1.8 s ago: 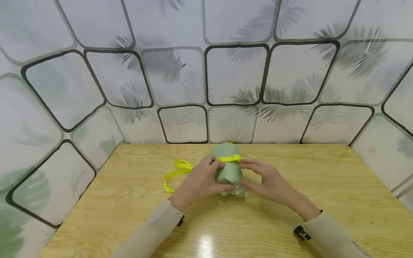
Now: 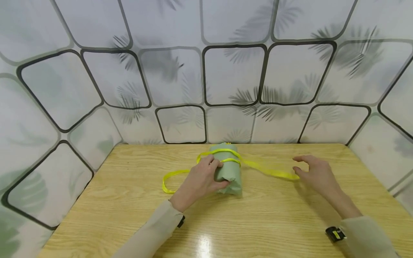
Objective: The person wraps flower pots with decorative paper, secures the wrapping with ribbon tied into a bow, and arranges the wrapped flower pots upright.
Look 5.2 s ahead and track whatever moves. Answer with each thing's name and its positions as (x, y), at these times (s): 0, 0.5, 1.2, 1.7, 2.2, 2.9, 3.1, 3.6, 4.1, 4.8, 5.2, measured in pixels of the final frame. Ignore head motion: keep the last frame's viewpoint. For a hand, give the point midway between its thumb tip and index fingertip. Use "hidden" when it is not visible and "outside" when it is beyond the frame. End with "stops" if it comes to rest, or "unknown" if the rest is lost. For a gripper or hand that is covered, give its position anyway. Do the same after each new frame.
left hand: (225, 177) (224, 176) (225, 176) (225, 176) (225, 177) (225, 176) (225, 176) (225, 176) (223, 170) (223, 160) (222, 160)
right hand: (293, 163) (248, 155) (236, 158) (245, 163) (259, 165) (279, 164) (283, 164) (287, 166) (285, 186) (263, 159) (236, 162)

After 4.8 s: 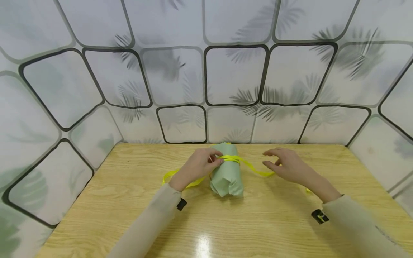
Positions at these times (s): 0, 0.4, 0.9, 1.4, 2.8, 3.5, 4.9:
right hand: (263, 159) (237, 161) (234, 166) (230, 160) (236, 158) (237, 159) (240, 156)

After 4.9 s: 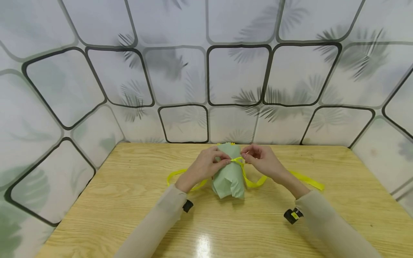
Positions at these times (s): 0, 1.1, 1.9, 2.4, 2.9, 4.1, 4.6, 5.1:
left hand: (230, 162) (215, 168) (213, 169) (212, 170) (211, 171) (212, 174) stops
right hand: (242, 156) (258, 166) (249, 157) (254, 156) (267, 162) (273, 157) (271, 159) (279, 157)

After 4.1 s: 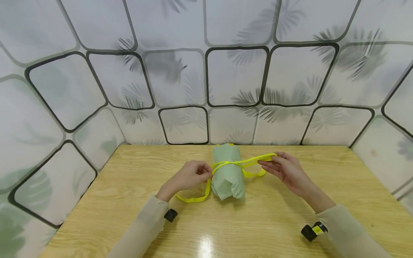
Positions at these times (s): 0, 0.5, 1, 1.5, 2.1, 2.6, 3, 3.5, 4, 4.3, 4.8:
right hand: (272, 157) (270, 159) (278, 157) (280, 156) (279, 165) (287, 161) (295, 158) (306, 155) (298, 155) (305, 152) (288, 166)

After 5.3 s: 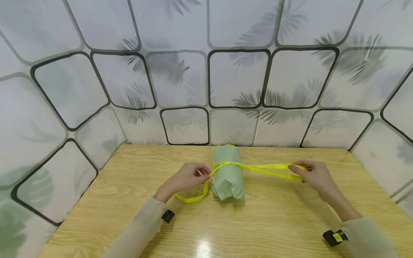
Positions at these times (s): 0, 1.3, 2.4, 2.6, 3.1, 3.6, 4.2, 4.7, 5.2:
left hand: (210, 177) (208, 178) (206, 173) (209, 166) (216, 153) (215, 154) (216, 155) (215, 155) (211, 158)
right hand: (291, 165) (262, 173) (266, 176) (278, 164) (280, 157) (284, 162) (275, 149) (263, 145) (233, 150)

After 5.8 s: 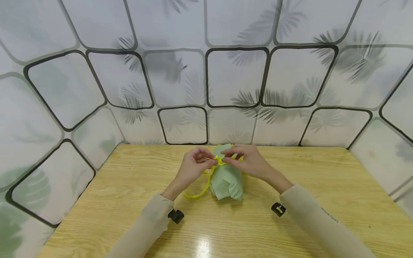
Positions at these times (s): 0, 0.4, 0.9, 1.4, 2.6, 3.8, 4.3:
right hand: (223, 157) (224, 159) (226, 158) (228, 155) (224, 157) (244, 170) (257, 175)

